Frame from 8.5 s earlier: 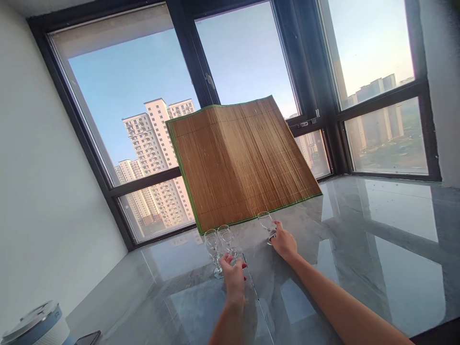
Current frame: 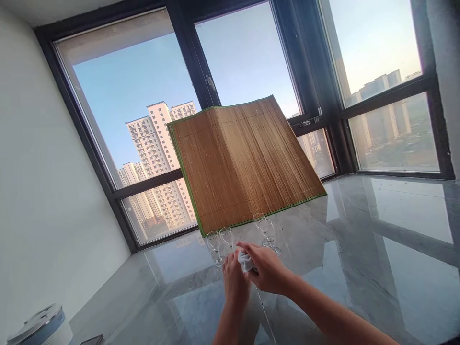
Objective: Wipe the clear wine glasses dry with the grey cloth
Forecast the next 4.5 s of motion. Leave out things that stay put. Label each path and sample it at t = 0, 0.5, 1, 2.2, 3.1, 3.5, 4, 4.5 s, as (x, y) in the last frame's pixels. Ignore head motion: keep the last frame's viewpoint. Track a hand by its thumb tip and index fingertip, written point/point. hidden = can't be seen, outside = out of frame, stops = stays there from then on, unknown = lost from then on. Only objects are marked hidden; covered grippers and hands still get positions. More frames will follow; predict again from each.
grey cloth: (245, 260) (255, 244) (258, 263) (291, 218) (251, 277) (251, 269) (244, 255) (249, 259)
clear wine glass: (233, 257) (242, 254) (247, 258) (282, 247) (287, 251) stops
clear wine glass: (215, 248) (215, 248) (215, 248) (215, 248) (216, 249) (215, 245) (229, 257) (233, 256)
left hand: (243, 267)/(246, 254) (237, 265)/(237, 245) (241, 269)/(242, 248) (297, 266)/(278, 248) (221, 254)/(218, 252) (216, 250)/(218, 251) (231, 264)/(235, 255) (225, 265)/(231, 256)
right hand: (253, 271)/(237, 246) (255, 251)/(249, 233) (256, 257)/(245, 243) (293, 214)/(297, 207) (258, 283)/(245, 269) (257, 293)/(238, 274) (251, 266)/(235, 250) (253, 262)/(243, 241)

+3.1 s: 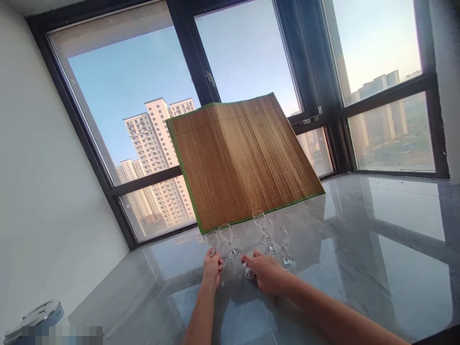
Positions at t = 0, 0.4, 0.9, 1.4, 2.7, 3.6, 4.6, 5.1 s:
grey cloth: (249, 272) (249, 265) (242, 251) (247, 255) (295, 215) (294, 217) (299, 205) (246, 241)
clear wine glass: (214, 245) (214, 241) (227, 253) (232, 252) (254, 232) hidden (253, 226) (253, 226)
left hand: (220, 250)/(216, 248) (214, 246)/(216, 247) (229, 260)/(233, 251) (223, 261)/(229, 252) (259, 239)/(252, 233) unknown
right hand: (256, 278)/(243, 264) (254, 288)/(236, 270) (249, 262)/(233, 246) (251, 258)/(242, 237) (298, 218)/(299, 205) (297, 219)/(298, 206) (298, 208)/(306, 195) (256, 248)/(242, 244)

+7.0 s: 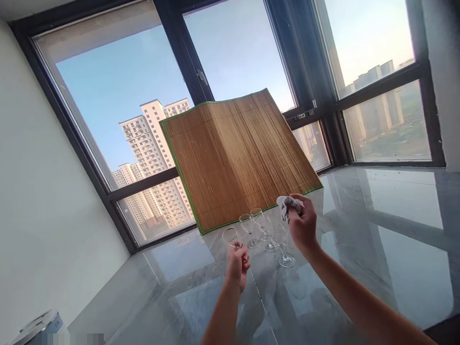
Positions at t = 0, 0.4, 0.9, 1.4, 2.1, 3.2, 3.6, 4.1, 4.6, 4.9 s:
grey cloth: (289, 206) (249, 236) (282, 210) (291, 214) (292, 215) (289, 218) stops
clear wine glass: (234, 243) (213, 239) (232, 243) (251, 251) (253, 245) (224, 245) (215, 243) stops
left hand: (249, 248)/(241, 247) (223, 243)/(222, 244) (249, 246)/(241, 247) (263, 253)/(253, 245) (240, 259)/(239, 249) (230, 254)/(230, 255) (221, 254)/(222, 258) (225, 259)/(222, 264) (258, 258)/(257, 242) (261, 263)/(261, 252)
right hand: (287, 205)/(290, 198) (252, 240)/(245, 228) (282, 215)/(279, 204) (292, 215)/(289, 209) (294, 217)/(291, 211) (291, 219)/(288, 214) stops

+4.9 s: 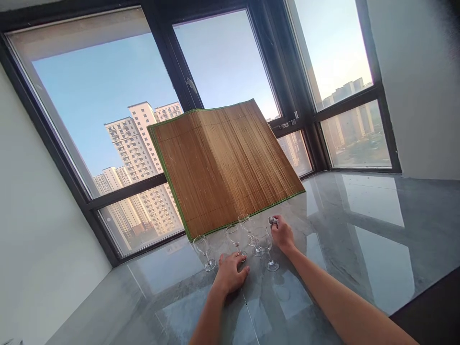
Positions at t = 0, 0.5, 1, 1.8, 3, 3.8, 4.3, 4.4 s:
clear wine glass: (249, 234) (249, 234) (249, 234) (249, 234) (231, 239) (219, 245) stops
clear wine glass: (235, 242) (207, 265) stops
left hand: (248, 268)/(248, 257) (217, 297)/(219, 284) (210, 298)/(215, 279) (258, 268)/(254, 250) (245, 256)/(242, 247) (230, 262)/(230, 253) (226, 262)/(227, 254) (227, 262)/(227, 255)

